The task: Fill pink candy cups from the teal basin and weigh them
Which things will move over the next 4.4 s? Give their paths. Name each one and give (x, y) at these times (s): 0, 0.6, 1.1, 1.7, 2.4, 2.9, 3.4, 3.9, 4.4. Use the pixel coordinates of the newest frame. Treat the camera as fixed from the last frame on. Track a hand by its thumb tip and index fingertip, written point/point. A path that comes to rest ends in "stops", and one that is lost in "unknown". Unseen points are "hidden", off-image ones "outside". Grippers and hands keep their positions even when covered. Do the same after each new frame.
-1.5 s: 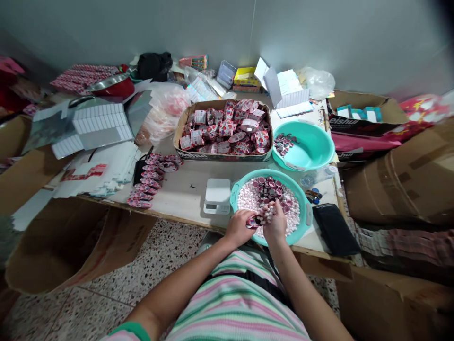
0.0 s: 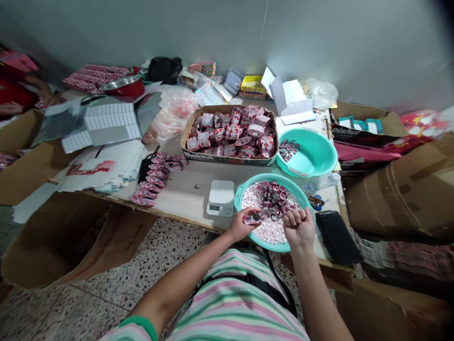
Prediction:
pink candy cup: (254, 217) (218, 186) stops
left hand: (263, 225)/(261, 212) (222, 191)/(218, 184) (221, 195)/(213, 181) (204, 222)/(196, 214) (208, 218)/(203, 212) (205, 231)/(201, 225) (193, 229)/(192, 225) (173, 210)/(175, 207) (165, 204)/(168, 202)
right hand: (306, 204)/(304, 219) (286, 217)/(285, 231) (280, 218)/(281, 230) (274, 217)/(275, 228) (268, 220)/(268, 228) (252, 223)/(256, 225) (255, 216)/(257, 224) (246, 216)/(249, 227) (259, 203)/(256, 214)

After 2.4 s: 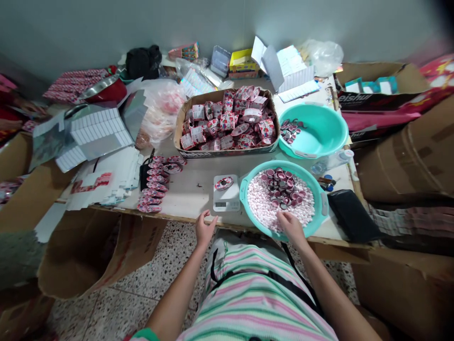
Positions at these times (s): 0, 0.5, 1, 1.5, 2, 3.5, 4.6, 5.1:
left hand: (216, 217)/(209, 211) (214, 230)/(209, 225) (202, 230)/(200, 226) (179, 214)/(180, 211) (170, 210)/(173, 207) (162, 213)/(165, 212) (165, 213)/(168, 212) (176, 204)/(179, 202)
right hand: (277, 212)/(279, 219) (261, 216)/(266, 217) (263, 208)/(266, 215) (254, 209)/(258, 219) (266, 196)/(264, 208) (238, 174)/(230, 177) (235, 175)/(229, 180) (237, 181)/(234, 186)

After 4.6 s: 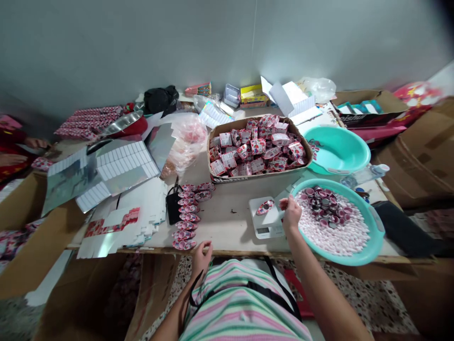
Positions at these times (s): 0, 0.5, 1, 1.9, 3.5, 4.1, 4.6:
pink candy cup: (265, 207) (265, 207) (264, 206) (307, 205) hidden (264, 215) (266, 203)
left hand: (211, 246)/(212, 243) (223, 234)/(224, 230) (268, 212)/(263, 202) (313, 210)/(311, 198) unknown
right hand: (291, 196)/(281, 201) (295, 201)/(287, 206) (337, 224)/(329, 229) (377, 231)/(363, 236) unknown

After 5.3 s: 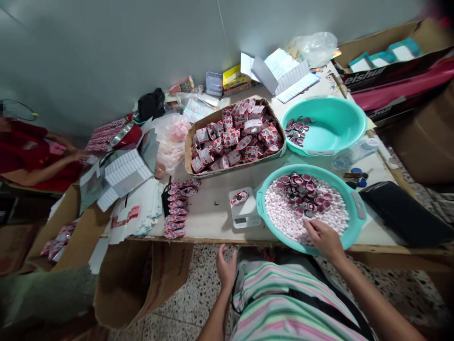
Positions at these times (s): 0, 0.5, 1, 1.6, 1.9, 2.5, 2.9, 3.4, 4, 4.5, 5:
pink candy cup: (240, 198) (240, 198) (239, 195) (264, 200) (262, 200) (233, 195) (235, 196) stops
left hand: (233, 251)/(225, 245) (233, 238)/(225, 231) (239, 201)/(238, 193) (264, 203)/(264, 193) (261, 203)/(263, 193) (240, 198)/(231, 192) unknown

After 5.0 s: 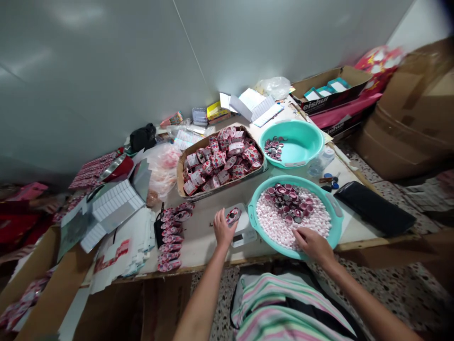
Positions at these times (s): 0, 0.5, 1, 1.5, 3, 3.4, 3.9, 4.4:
pink candy cup: (232, 216) (234, 220) (250, 238) (271, 250) (249, 252) (233, 258) (209, 255) (189, 233)
left hand: (235, 221)/(224, 209) (232, 225)/(231, 218) (251, 248)/(248, 232) (275, 253)/(273, 238) (249, 268)/(240, 240) (229, 275)/(229, 252) (207, 270)/(205, 247) (186, 241)/(188, 231)
right hand: (294, 232)/(298, 239) (287, 221)/(285, 217) (278, 222)/(281, 220) (273, 243)/(274, 242) (247, 263)/(245, 244) (230, 269)/(231, 252) (208, 258)/(213, 251) (209, 247)/(219, 231)

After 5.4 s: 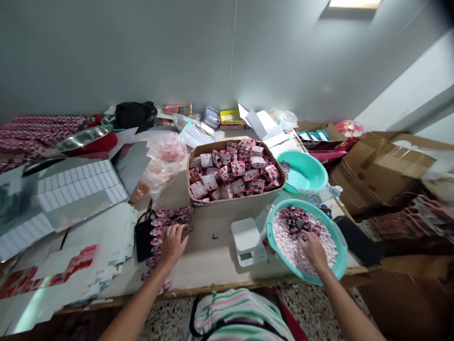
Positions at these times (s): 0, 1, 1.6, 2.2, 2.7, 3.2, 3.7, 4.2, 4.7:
small round pink lid: hidden (256, 255) (234, 257) (171, 227) hidden hidden hidden hidden hidden
left hand: (185, 236)/(185, 226) (255, 263)/(258, 251) (234, 260)/(232, 255) (175, 230)/(177, 227) (176, 228)/(181, 224) (181, 231)/(184, 228) (183, 232)/(183, 231) (181, 228)/(181, 232) (183, 225)/(180, 223)
right hand: (299, 238)/(300, 232) (260, 260)/(257, 254) (237, 256)/(233, 248) (244, 258)/(240, 256) (249, 257)/(247, 255) (249, 255)/(246, 253) (245, 254)/(243, 253) (248, 255)/(244, 253) (249, 255)/(246, 254)

